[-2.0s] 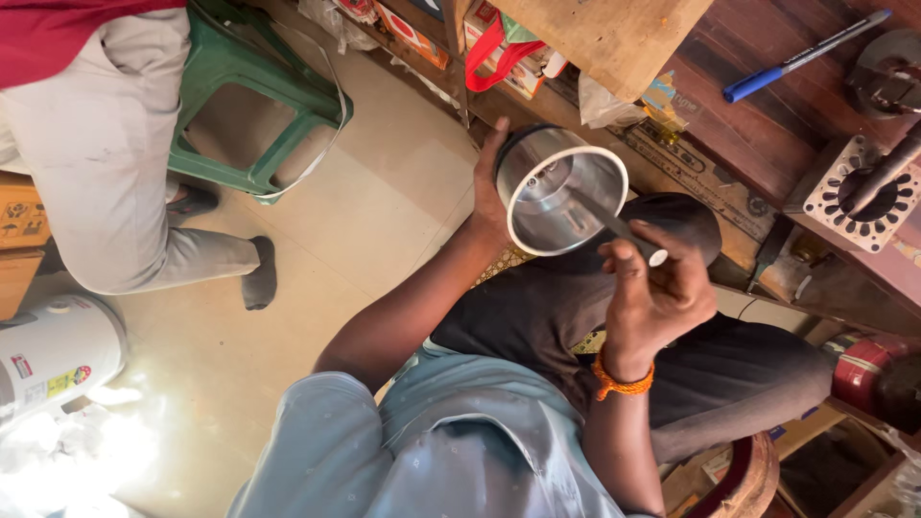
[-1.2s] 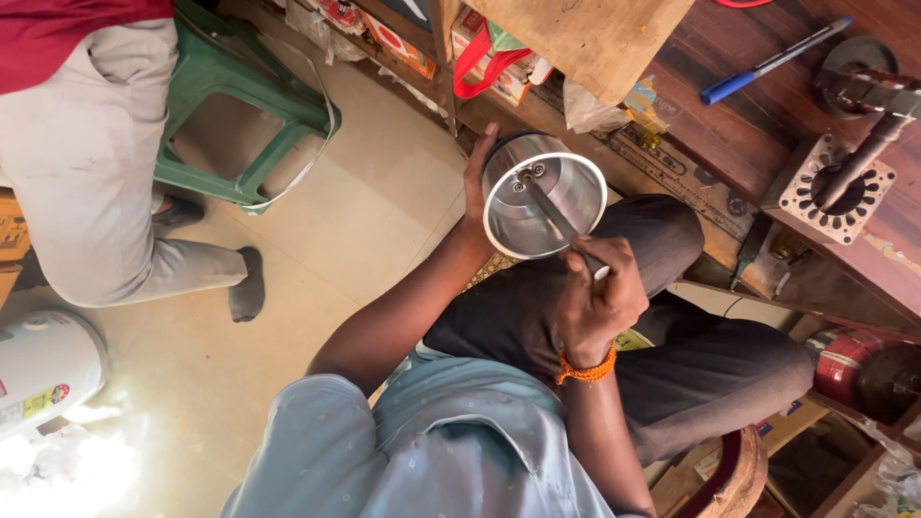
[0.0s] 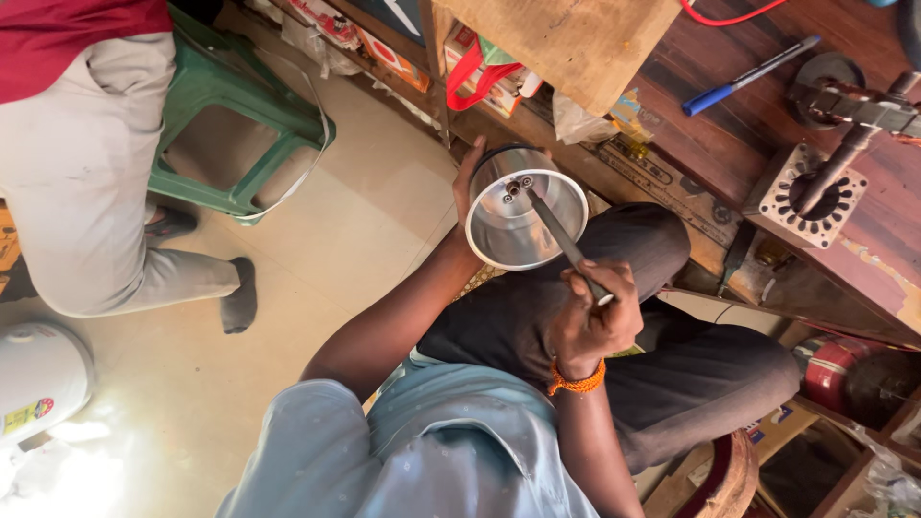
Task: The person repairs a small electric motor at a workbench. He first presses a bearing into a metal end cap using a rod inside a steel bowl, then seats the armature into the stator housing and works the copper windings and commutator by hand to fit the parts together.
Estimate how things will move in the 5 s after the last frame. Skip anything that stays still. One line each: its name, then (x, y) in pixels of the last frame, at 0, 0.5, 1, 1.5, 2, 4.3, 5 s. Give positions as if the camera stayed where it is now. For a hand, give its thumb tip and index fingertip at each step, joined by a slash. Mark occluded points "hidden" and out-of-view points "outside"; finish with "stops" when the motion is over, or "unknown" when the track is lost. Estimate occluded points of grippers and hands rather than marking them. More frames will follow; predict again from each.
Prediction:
steel mixer jar with black base: (524, 210) (522, 210) (530, 201) (500, 189) (467, 181) (619, 298) (639, 352)
dark metal rod: (566, 245) (569, 242) (590, 253) (909, 346) outside outside hidden
left hand: (478, 139)/(536, 155) (478, 139)/(539, 155) (478, 140)/(533, 149) (439, 151)/(485, 142) (420, 144)/(460, 135) unknown
right hand: (582, 269)/(593, 263) (586, 269)/(597, 260) (622, 286)/(629, 268) outside (919, 297)/outside (609, 309)/(659, 274) (693, 391)/(648, 353)

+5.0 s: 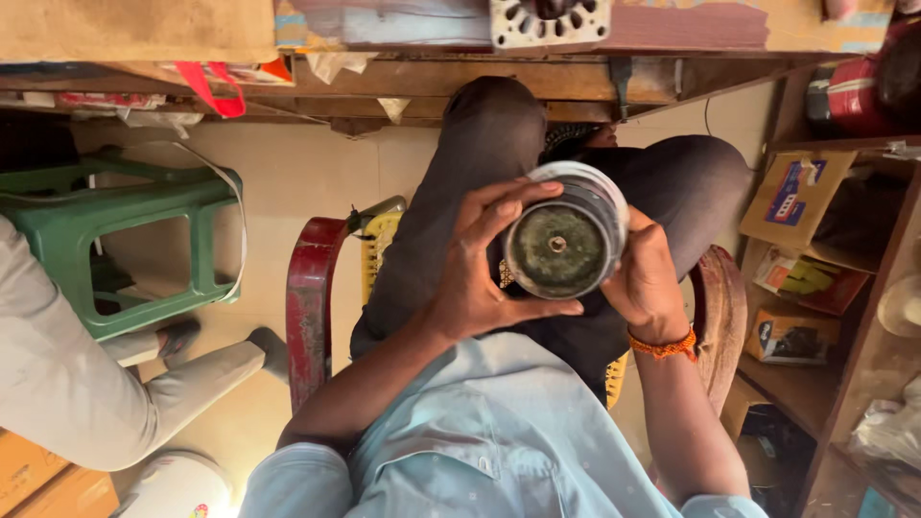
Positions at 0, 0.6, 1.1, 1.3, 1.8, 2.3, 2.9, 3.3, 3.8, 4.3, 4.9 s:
steel mixer jar with black base: (566, 235) (619, 304) (642, 304) (651, 301) (607, 309) (617, 323) (601, 315) (599, 291) (619, 318) (618, 322) (612, 339)
left hand: (570, 310)/(513, 208) (640, 380)/(594, 275) (630, 371)/(614, 302) (623, 376)/(624, 306) (596, 377)/(623, 298) (606, 384)/(611, 276) (591, 384)/(606, 269) (606, 357)/(574, 218) (600, 375)/(584, 238) (607, 392)/(595, 258) (606, 407)/(618, 289)
right hand: (659, 231)/(600, 216) (647, 326)/(600, 248) (625, 283)/(604, 253) (630, 286)/(607, 257) (605, 285)/(583, 261) (624, 293)/(604, 274) (609, 283)/(586, 272) (595, 282)/(585, 249) (621, 278)/(607, 255) (603, 282)/(589, 270) (600, 279)/(583, 271)

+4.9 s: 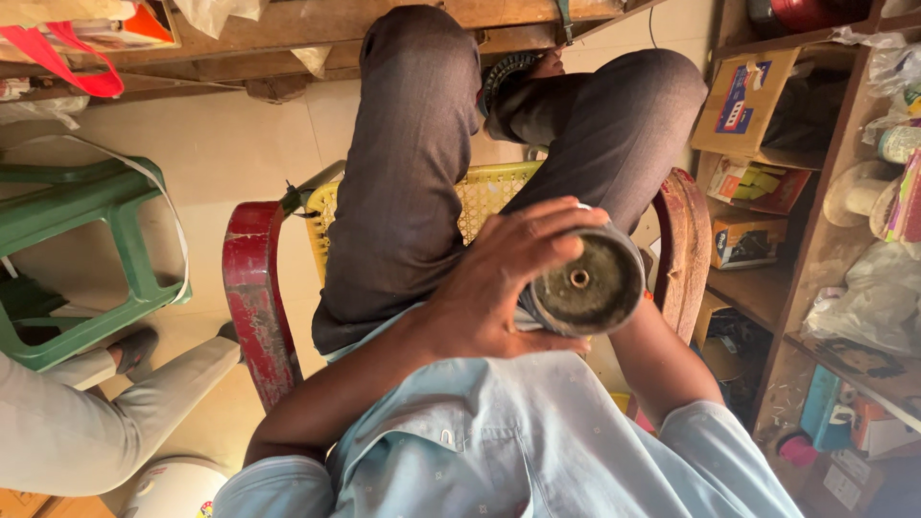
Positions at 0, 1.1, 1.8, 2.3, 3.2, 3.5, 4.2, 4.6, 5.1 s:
steel mixer jar with black base: (583, 279) (593, 272) (571, 247) (579, 259) (544, 196) (545, 157) hidden hidden hidden
left hand: (585, 350)/(584, 234) (591, 347)/(587, 235) (592, 314)/(526, 189) (597, 331)/(548, 224) (560, 268)/(492, 167) (474, 221)/(403, 135) (571, 215)/(553, 148) (316, 70)/(305, 34) (539, 214)/(544, 205)
right hand: (563, 218)/(545, 213) (581, 234)/(568, 209) (564, 227)/(536, 201) (568, 241)/(545, 217) (628, 178)/(559, 146) (580, 185)/(565, 156) unknown

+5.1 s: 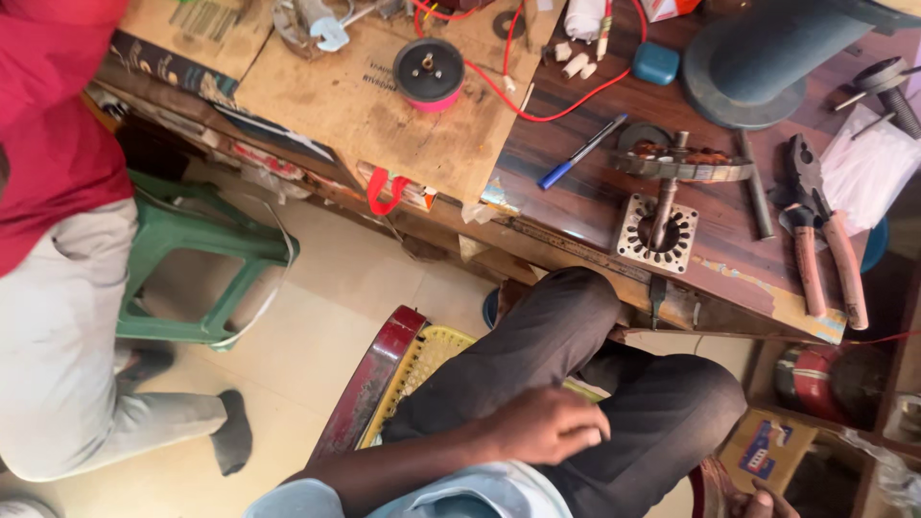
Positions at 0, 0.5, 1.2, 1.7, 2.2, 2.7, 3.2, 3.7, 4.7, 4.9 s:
round copper-wound armature on shaft: (681, 165) (681, 165) (681, 165) (681, 165) (677, 166) (656, 179) (657, 176) (658, 169) stops
left hand: (593, 434)/(600, 429) (553, 353)/(558, 350) (549, 355)/(553, 351) (536, 344)/(542, 339) (640, 212)/(675, 156) (633, 204)/(673, 167) (613, 194)/(660, 149) (615, 186)/(653, 149) (608, 176)/(639, 138) (607, 178)/(645, 140)
right hand: (773, 457)/(759, 451) outside/(777, 514) (758, 514)/(759, 507) (738, 505)/(738, 502) (677, 311)/(672, 300) (638, 223)/(648, 200) (596, 215)/(623, 207) (700, 257)/(693, 257) (707, 201)/(745, 167) (717, 192)/(730, 163)

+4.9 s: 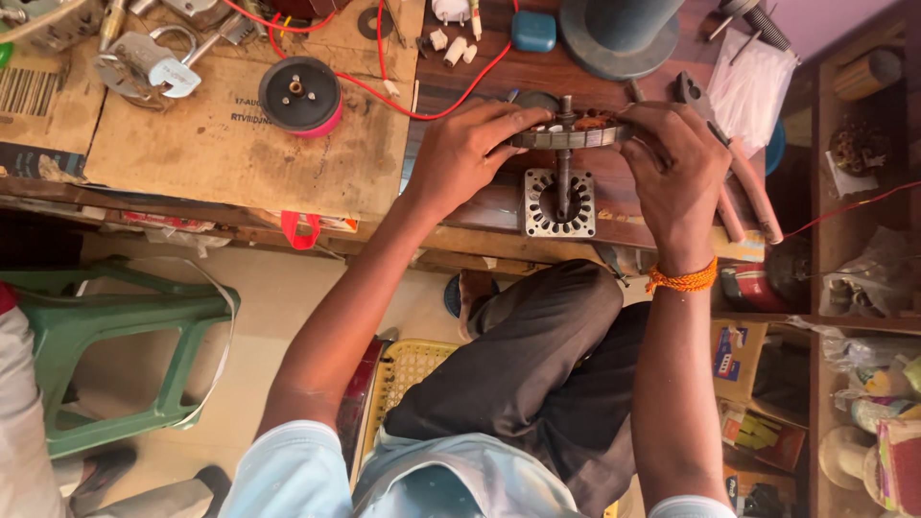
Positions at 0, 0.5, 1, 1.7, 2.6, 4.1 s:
left hand: (521, 153)/(545, 109) (526, 161)/(552, 75) (494, 151)/(521, 49) (496, 171)/(549, 168) (582, 193)/(585, 179) (588, 156)/(577, 156)
right hand: (625, 143)/(629, 113) (619, 138)/(620, 107) (618, 156)/(634, 123) (563, 189)/(572, 174) (631, 216)/(629, 212) (627, 87)/(634, 92)

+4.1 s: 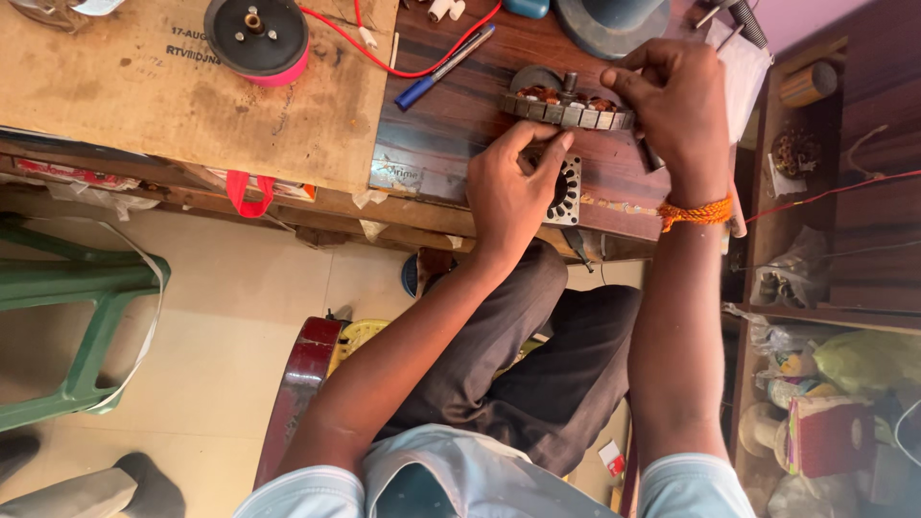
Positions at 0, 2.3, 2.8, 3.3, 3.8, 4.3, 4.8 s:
round copper-wound armature on shaft: (567, 111) hidden hidden (530, 146) (549, 99) (565, 97) (570, 97)

